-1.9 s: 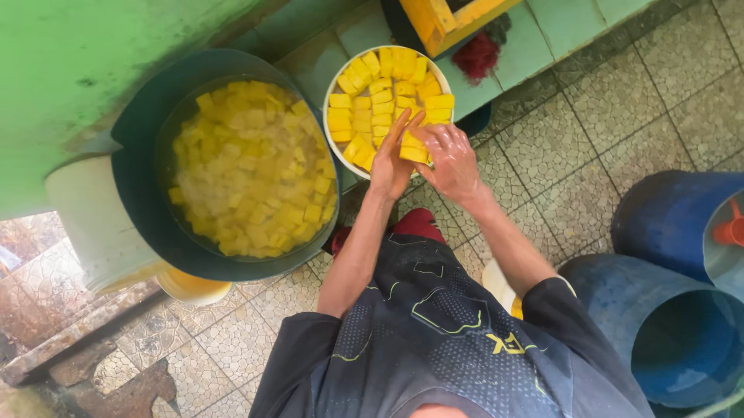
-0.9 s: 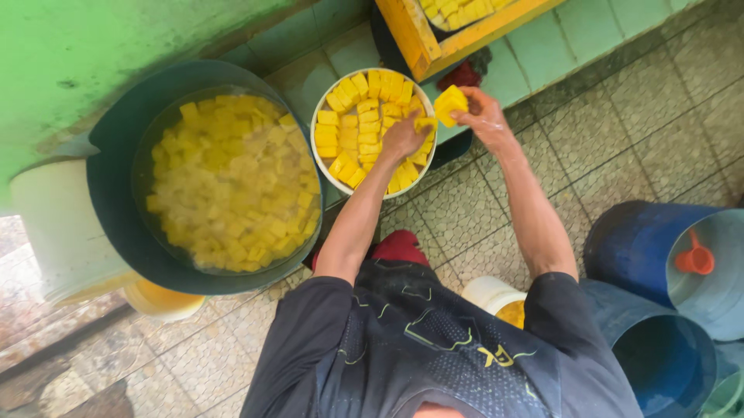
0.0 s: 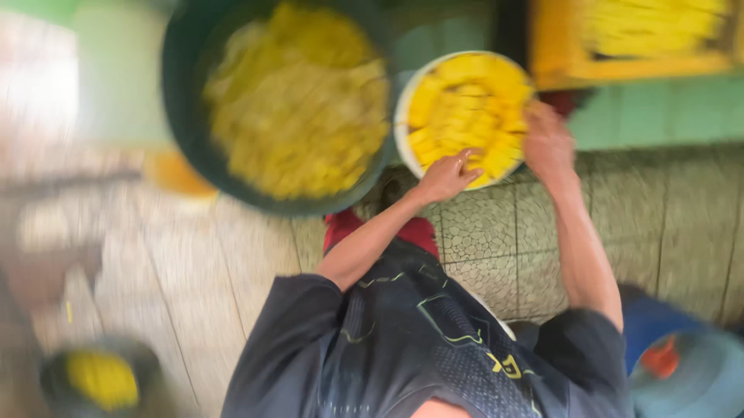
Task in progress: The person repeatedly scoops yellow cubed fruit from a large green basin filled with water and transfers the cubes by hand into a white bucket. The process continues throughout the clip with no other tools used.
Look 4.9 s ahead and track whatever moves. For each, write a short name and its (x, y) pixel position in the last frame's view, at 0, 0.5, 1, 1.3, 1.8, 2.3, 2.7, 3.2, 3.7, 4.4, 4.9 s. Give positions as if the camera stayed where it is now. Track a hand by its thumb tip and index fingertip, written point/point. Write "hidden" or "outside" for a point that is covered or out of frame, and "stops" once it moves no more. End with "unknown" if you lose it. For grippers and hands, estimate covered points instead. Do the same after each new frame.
stack of yellow cubes: hidden hidden hidden hidden (307, 150) (265, 159) (292, 153) (281, 148) (272, 133) (336, 134) (467, 113)
left hand: (479, 173)/(478, 151) (308, 167)/(304, 158) (330, 163)/(320, 154) (323, 156)/(312, 162) (296, 143)/(304, 143) (253, 156)/(262, 147) (281, 146)/(289, 142) (266, 143)/(281, 132) (258, 134)/(271, 122) (315, 121)/(347, 114) (390, 122)/(404, 113)
right hand: (532, 125)/(526, 108) (334, 140)/(336, 133) (341, 147)/(352, 132) (347, 142)/(353, 132) (315, 147)/(316, 131) (294, 142)/(290, 131) (284, 139)/(286, 125) (299, 79)/(304, 55) (303, 101)/(312, 97) (323, 149)/(355, 101) (459, 114)/(488, 97)

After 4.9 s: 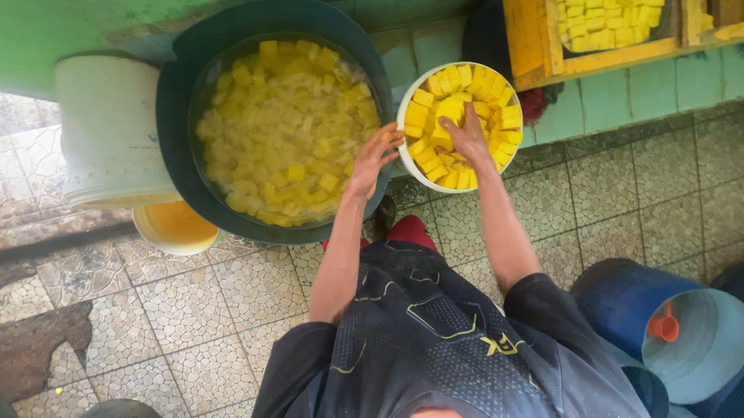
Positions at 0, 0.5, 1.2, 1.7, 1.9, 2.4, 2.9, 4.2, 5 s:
stack of yellow cubes: hidden hidden hidden (274, 165) (276, 162) (274, 142) (277, 153) (332, 140) (445, 132)
left hand: (386, 137)/(395, 125) (247, 189)/(249, 188) (269, 188)/(258, 184) (267, 165)/(265, 157) (258, 157)/(265, 150) (260, 139)/(266, 130) (256, 152)/(268, 142) (305, 129)/(328, 115) (286, 175)/(288, 169)
right hand: (442, 120)/(465, 100) (418, 112)/(422, 102) (286, 181)/(283, 164) (294, 160)/(301, 149) (281, 136)/(286, 125) (273, 68)/(291, 53) (254, 80)/(244, 59) (324, 132)/(345, 99) (440, 149)/(449, 114)

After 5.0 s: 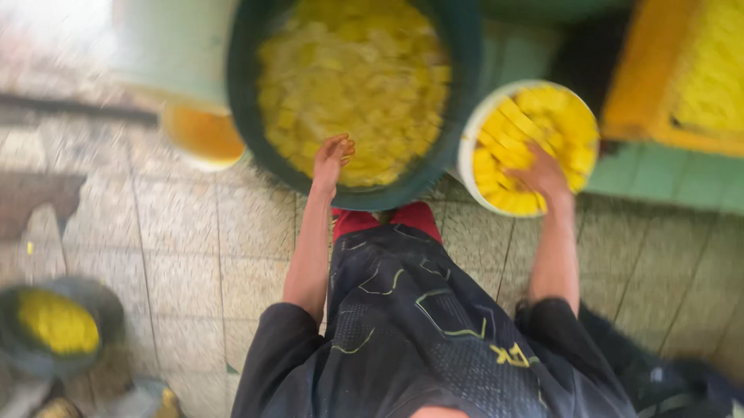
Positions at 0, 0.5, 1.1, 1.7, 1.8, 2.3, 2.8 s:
stack of yellow cubes: hidden hidden hidden (304, 107) (291, 99) (313, 108) (388, 118)
left hand: (342, 144)/(345, 139) (317, 122)/(315, 103) (320, 116)/(314, 113) (287, 96)/(301, 90) (274, 94)/(289, 83) (296, 101)/(307, 93) (368, 97)/(397, 89)
right hand: (505, 175)/(527, 142) (339, 93)/(338, 68) (334, 82)/(339, 70) (320, 50)/(313, 20) (324, 50)/(318, 25) (357, 77)/(360, 69) (376, 132)/(420, 88)

